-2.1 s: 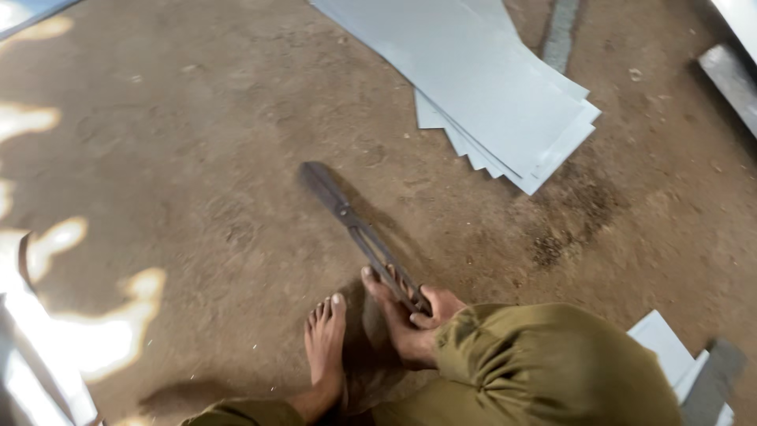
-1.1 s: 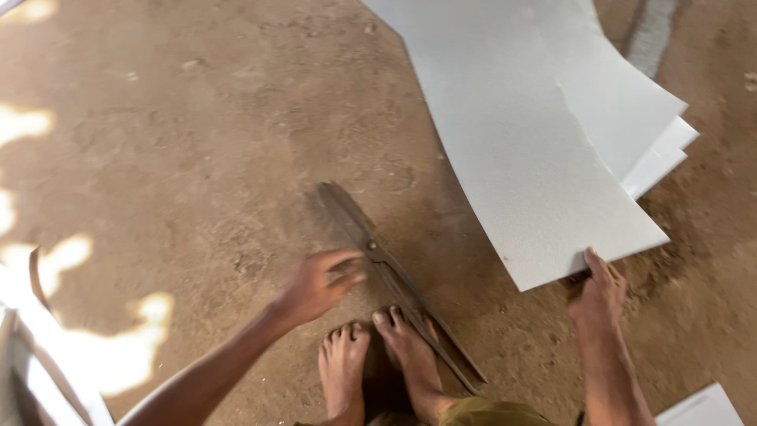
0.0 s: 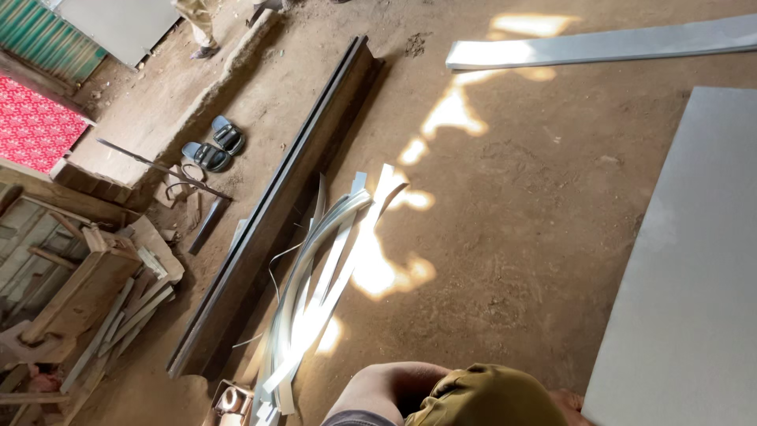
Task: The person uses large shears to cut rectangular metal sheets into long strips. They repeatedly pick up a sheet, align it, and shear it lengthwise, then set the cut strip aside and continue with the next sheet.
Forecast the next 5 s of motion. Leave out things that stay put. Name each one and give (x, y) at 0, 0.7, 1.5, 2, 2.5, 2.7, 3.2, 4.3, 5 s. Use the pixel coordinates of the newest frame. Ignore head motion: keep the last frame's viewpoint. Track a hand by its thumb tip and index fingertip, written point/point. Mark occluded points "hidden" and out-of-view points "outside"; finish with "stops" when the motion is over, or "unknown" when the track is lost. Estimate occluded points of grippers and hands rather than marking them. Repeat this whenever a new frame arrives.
rectangular metal sheet: (692, 272) outside (738, 379) (755, 393) (756, 397) outside outside (755, 371) (752, 352)
left hand: (601, 413)/(583, 404) (687, 385)/(684, 380) (639, 425)/(629, 411) outside outside outside outside outside outside
right hand: (562, 360)/(563, 361) outside outside outside outside outside outside outside outside

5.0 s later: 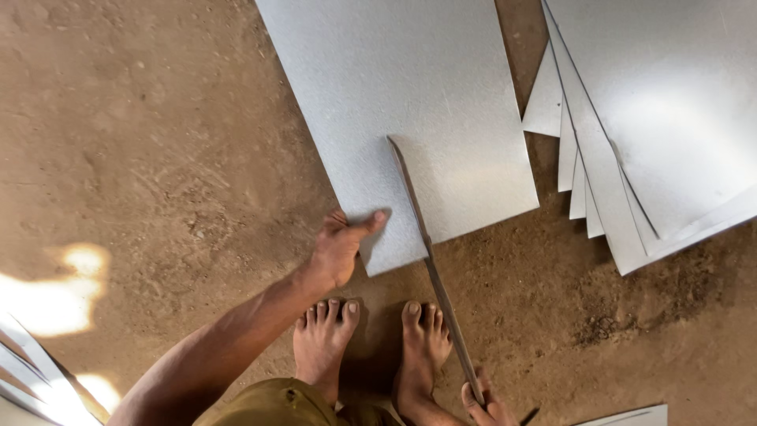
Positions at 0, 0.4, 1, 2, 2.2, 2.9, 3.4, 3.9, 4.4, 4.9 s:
large iron shears: (431, 263) (427, 237) (421, 220) (395, 145) (394, 141) (385, 115) (363, 66) outside (336, 7) (333, 6)
rectangular metal sheet: (396, 89) (399, 87) (405, 93) (392, 40) (392, 37) (395, 37) (396, 17) (406, 1) outside (390, 19)
left hand: (382, 223)/(386, 222) (376, 215)/(384, 209) (385, 250)/(386, 252) (380, 228)/(385, 226) (380, 224)/(382, 223) (388, 253)/(396, 248) (386, 258)/(393, 254) (388, 271)/(394, 272) (388, 273)/(396, 274) (386, 274)/(391, 278)
right hand: (459, 378)/(463, 374) (455, 362)/(462, 356) (455, 348)/(467, 323) (430, 292)/(435, 275) (432, 280)/(437, 275) (439, 253)/(427, 261) (407, 229)/(411, 217) (402, 171)/(401, 167) (396, 175)/(395, 169) (385, 168)/(385, 166)

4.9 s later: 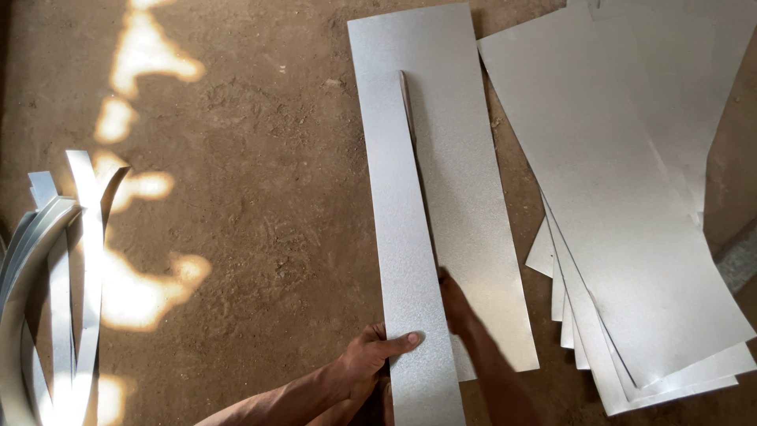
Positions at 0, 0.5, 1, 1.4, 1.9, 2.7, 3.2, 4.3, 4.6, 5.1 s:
large iron shears: (418, 169) (416, 142) (409, 104) (407, 117) (409, 282) (419, 344) (437, 312) (448, 331) (447, 319) (441, 307)
rectangular metal sheet: (450, 183) (452, 178) (459, 172) (461, 179) (461, 179) (432, 172) (428, 151) (401, 123) (406, 134) (409, 156)
long metal strip: hidden hidden (391, 220) (375, 221) (257, 173) (271, 188) stops
left hand: (416, 343)/(417, 351) (423, 344)/(418, 360) (422, 349)/(419, 358) (386, 319)/(389, 325) (264, 280)/(252, 276) (412, 309)/(418, 300) (413, 277)/(415, 270) (396, 196)/(394, 194) (406, 206)/(395, 196) (405, 221)/(398, 213)
right hand: (424, 272)/(422, 273) (423, 251)/(423, 259) (427, 190)/(425, 197) (417, 209)/(422, 222) (425, 396)/(440, 392) (414, 380)/(440, 361) outside/(489, 422) outside/(456, 424) outside/(468, 418) (454, 416)/(448, 407)

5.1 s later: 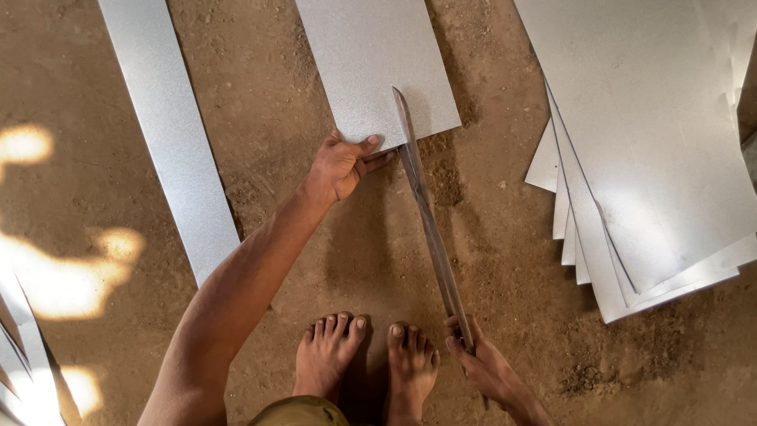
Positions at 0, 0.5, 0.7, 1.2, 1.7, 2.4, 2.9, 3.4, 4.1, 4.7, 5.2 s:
large iron shears: (429, 231) (426, 219) (422, 216) (418, 208) (425, 221) (422, 222) (420, 223) (422, 217) (411, 193) (412, 167) (410, 154)
rectangular metal sheet: (373, 47) (368, 40) (362, 29) (357, 13) (369, 46) (378, 69) (373, 73) (385, 103) (394, 101) (412, 103) (417, 96)
left hand: (376, 139)/(367, 128) (374, 137)/(363, 125) (373, 133)/(361, 122) (373, 128)/(360, 121) (391, 172)/(386, 167) (379, 213)/(385, 207) (390, 213)/(388, 210) (390, 232)/(396, 229) (390, 228)/(392, 224) (391, 229)/(397, 230) (399, 238)/(403, 234)
right hand: (451, 338)/(444, 329) (450, 334)/(456, 328) (451, 330)/(454, 329) (445, 318)/(446, 328) (447, 327)/(449, 325) (450, 334)/(455, 317) (447, 340)/(449, 343) (444, 338)/(452, 322) (439, 321)/(447, 296) (438, 300)/(444, 283) (436, 296)/(435, 287)

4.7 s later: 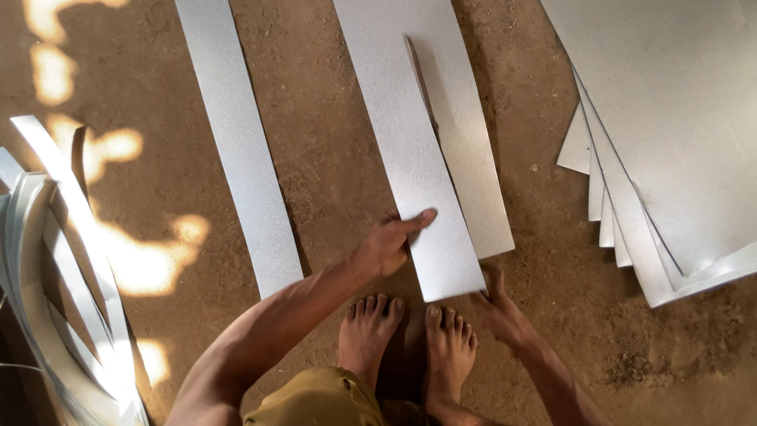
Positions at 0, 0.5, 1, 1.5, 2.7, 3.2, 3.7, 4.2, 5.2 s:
large iron shears: (445, 160) (442, 149) (438, 132) (432, 107) (412, 55) (394, 12) (377, 3) (380, 26) hidden
rectangular metal sheet: (444, 101) (448, 94) (456, 91) (451, 85) (441, 55) (435, 39) (428, 46) (438, 73) (402, 123)
long metal strip: hidden hidden hidden hidden (368, 118) (369, 120) (354, 135) (310, 123) (261, 98)
left hand: (427, 214)/(432, 217) (434, 222)/(438, 222) (444, 248)/(445, 250) (447, 249)/(449, 260) (449, 265)/(454, 276) (456, 274)/(434, 295) (452, 276)/(432, 298) (353, 241)/(356, 237) (366, 236)/(355, 225)
right hand: (474, 286)/(480, 272) (471, 284)/(470, 277) (472, 258)/(472, 248) (459, 239)/(452, 244) (458, 180)/(449, 182) (446, 128)/(438, 136) (421, 110)/(407, 106) (415, 147)/(428, 156) (447, 238)/(449, 227)

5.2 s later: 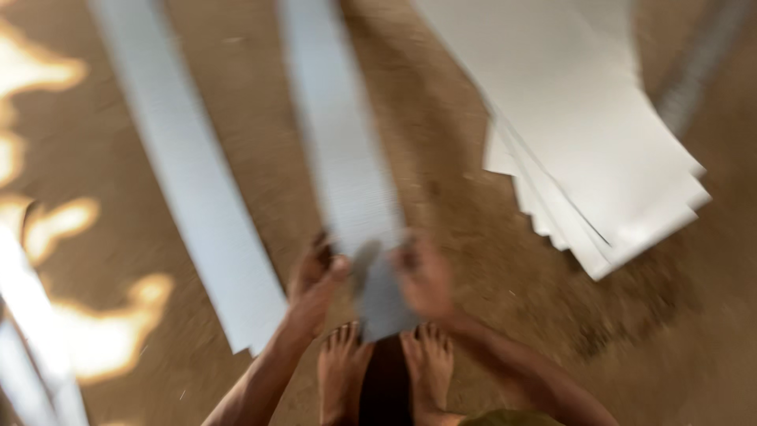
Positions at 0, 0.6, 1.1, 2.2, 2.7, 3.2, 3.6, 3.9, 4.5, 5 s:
large iron shears: hidden (361, 197) (361, 197) (411, 266) (433, 276) (459, 322) (436, 285) (426, 265) (416, 250) (416, 249)
rectangular metal sheet: (343, 154) (192, 161) stops
rectangular metal sheet: (568, 95) (568, 123) (553, 133) (343, 98) (364, 109) (329, 84) (339, 91) (346, 97) (355, 112) (356, 111)
left hand: (329, 261)/(318, 254) (353, 337)/(350, 327) (269, 304)/(204, 273) (362, 245)/(364, 241) (373, 217)/(374, 212) (338, 195)/(334, 190) (344, 171)/(335, 163) (353, 178)/(343, 170) (351, 188)/(345, 179) (352, 190)/(344, 180)
right hand: (401, 247)/(403, 238) (549, 250)/(575, 236) (596, 252)/(597, 260) (413, 292)/(432, 270) (421, 328)/(434, 328) (410, 317)/(423, 323) (409, 328)/(423, 324) (437, 340)/(444, 342) (475, 365)/(467, 355) (474, 366)/(475, 358)

